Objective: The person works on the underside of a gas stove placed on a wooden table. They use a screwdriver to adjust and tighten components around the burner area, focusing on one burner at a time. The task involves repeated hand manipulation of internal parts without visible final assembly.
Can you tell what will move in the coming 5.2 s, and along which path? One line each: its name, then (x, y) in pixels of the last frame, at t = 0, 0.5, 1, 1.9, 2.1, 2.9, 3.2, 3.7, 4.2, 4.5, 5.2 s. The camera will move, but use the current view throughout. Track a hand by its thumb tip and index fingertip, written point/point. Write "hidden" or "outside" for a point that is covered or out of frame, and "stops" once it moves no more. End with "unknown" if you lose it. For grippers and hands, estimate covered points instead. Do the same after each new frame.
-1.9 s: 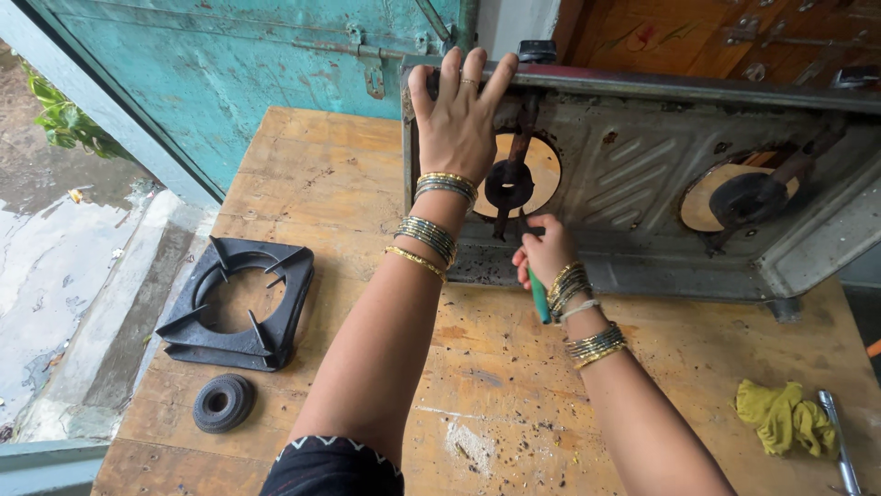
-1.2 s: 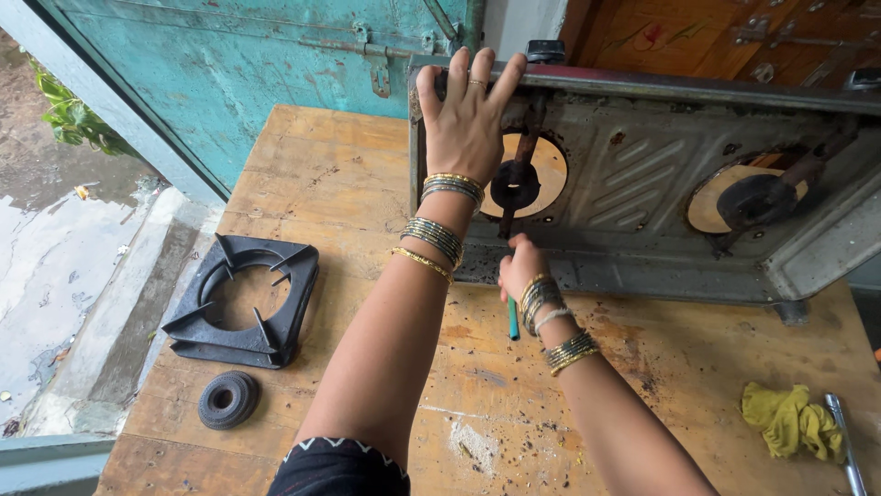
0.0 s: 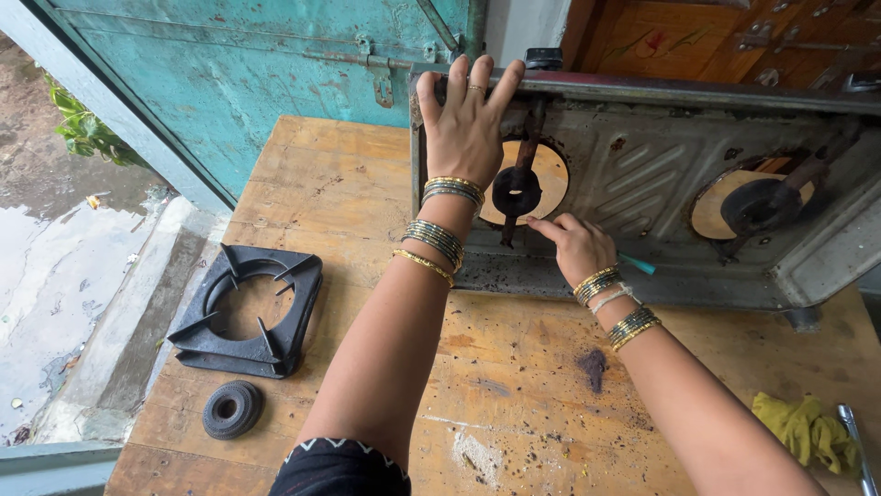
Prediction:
green-handled screwdriver: (589, 245) (593, 243) (594, 239) (589, 255) (584, 241) (568, 266) (566, 266) (563, 265) (557, 268) (556, 260) (545, 258)
right hand: (564, 229)/(532, 221) (565, 225)/(540, 220) (564, 226)/(539, 219) (554, 238)/(532, 235) (549, 225)/(524, 218) (531, 246)/(516, 238) (536, 252)/(516, 241) (536, 249)/(512, 238) (524, 248)/(518, 237) (533, 245)/(520, 232) (516, 247)/(510, 252)

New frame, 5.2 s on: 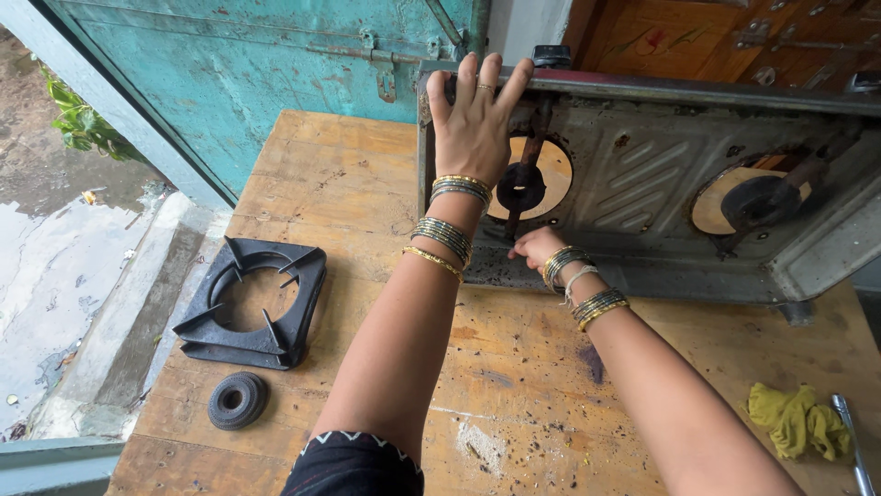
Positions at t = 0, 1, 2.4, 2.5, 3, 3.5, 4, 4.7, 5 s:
green-handled screwdriver: (548, 255) (554, 253) (579, 273) (581, 272) (592, 252) (591, 254) (586, 262) (588, 248) (578, 256)
right hand: (518, 244)/(513, 249) (531, 239)/(529, 235) (544, 256)/(524, 250) (545, 255)/(525, 246) (561, 240)/(535, 226) (552, 244)/(531, 244) (558, 243)/(534, 228) (554, 230)/(534, 216) (548, 227)/(542, 222)

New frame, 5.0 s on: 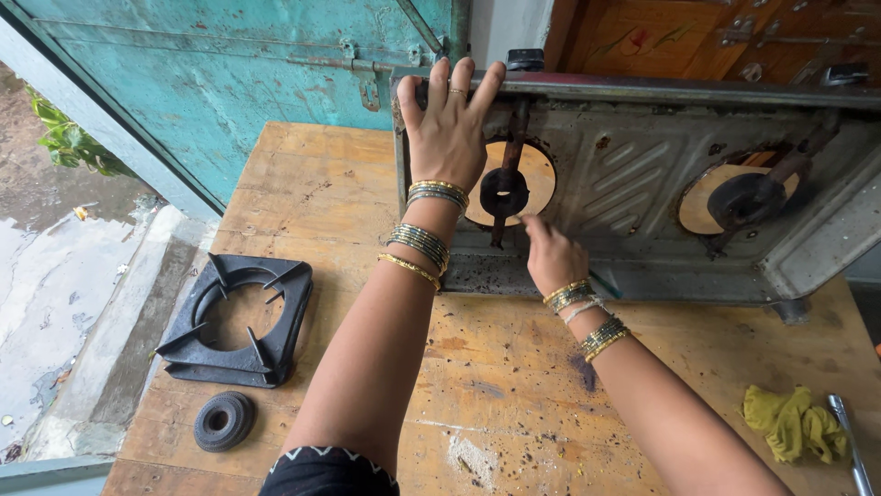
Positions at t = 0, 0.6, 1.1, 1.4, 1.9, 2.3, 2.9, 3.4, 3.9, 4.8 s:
green-handled screwdriver: (563, 258) (511, 289) (511, 266) (531, 224) (522, 238) (509, 248) (515, 234) (514, 278) (541, 255) (535, 270)
left hand: (458, 117)/(494, 58) (458, 116)/(494, 57) (459, 123)/(494, 59) (463, 123)/(495, 60) (505, 145)/(485, 67) (506, 132)/(480, 69) (507, 126)/(486, 69) (511, 137)/(485, 68) stops
right hand: (532, 229)/(526, 225) (508, 230)/(497, 234) (504, 212)/(494, 215) (514, 198)/(501, 197) (510, 202)/(500, 202) (504, 205)/(493, 208) (500, 203)/(491, 204) (503, 215)/(503, 233) (531, 236)/(529, 200) (527, 232)/(529, 207)

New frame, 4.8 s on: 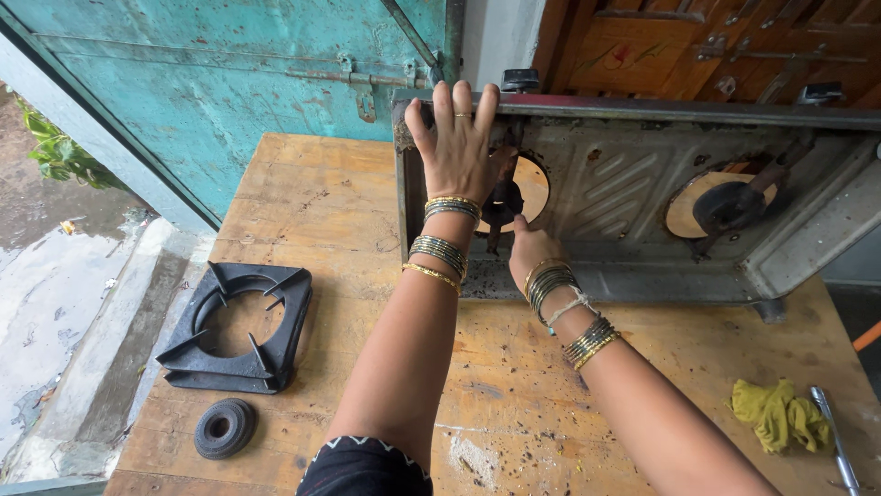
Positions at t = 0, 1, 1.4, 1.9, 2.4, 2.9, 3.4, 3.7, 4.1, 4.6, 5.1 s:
green-handled screwdriver: (531, 276) (505, 293) (514, 229) (483, 302) (521, 254) (503, 268) (497, 279) (521, 289) (495, 262) (513, 254) (525, 262)
right hand: (522, 239)/(524, 215) (497, 251)/(488, 242) (505, 210)/(493, 207) (479, 258)/(477, 242) (509, 221)/(498, 212) (500, 232)/(503, 209) (494, 241)/(498, 212) (513, 246)/(508, 228) (499, 229)/(498, 217) (509, 230)/(505, 228) (518, 221)/(520, 245)

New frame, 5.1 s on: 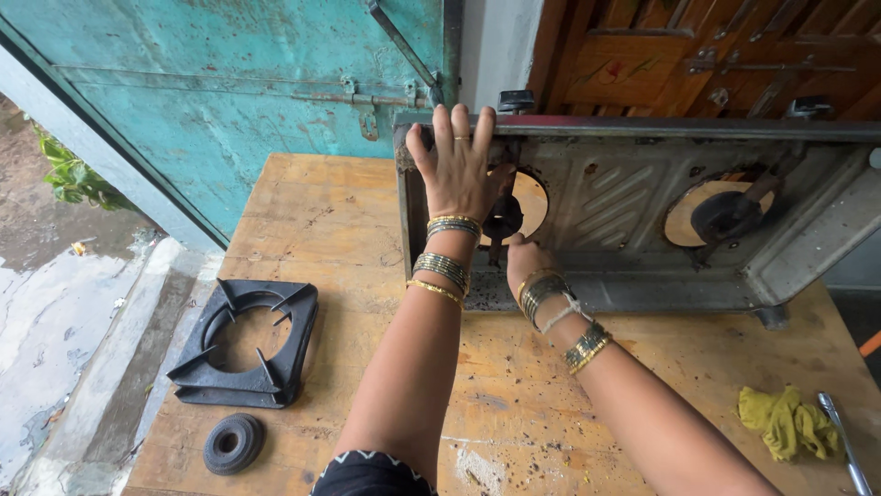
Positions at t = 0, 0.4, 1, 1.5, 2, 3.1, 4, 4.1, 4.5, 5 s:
green-handled screwdriver: (529, 276) (487, 288) (484, 283) (500, 286) (554, 265) (560, 251) (543, 266) (525, 278) (504, 281) (485, 292)
right hand: (520, 235)/(523, 259) (490, 249)/(485, 251) (484, 245)/(484, 250) (494, 247)/(497, 244) (522, 232)/(520, 232) (533, 241)/(517, 230) (520, 240)/(520, 233) (510, 240)/(511, 238) (498, 241)/(498, 219) (475, 238)/(469, 247)

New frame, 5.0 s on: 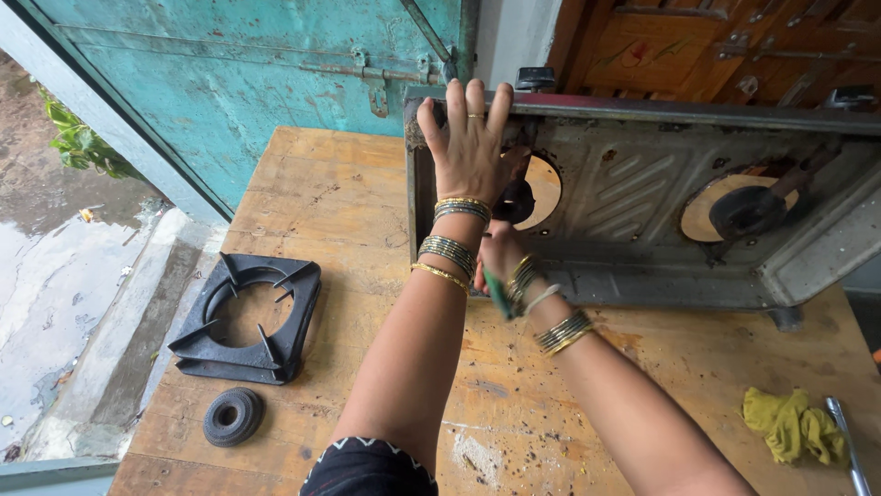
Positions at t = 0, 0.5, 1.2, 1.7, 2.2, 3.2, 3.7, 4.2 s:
green-handled screwdriver: (491, 276) (500, 274) (501, 288) (502, 282) (509, 299) (561, 266) (557, 259) (523, 259)
right hand: (485, 220)/(478, 229) (500, 225)/(500, 200) (490, 240)/(480, 223) (484, 246)/(471, 232) (493, 249)/(487, 227) (549, 219)/(538, 195) (545, 219)/(536, 198) (518, 213)/(524, 185)

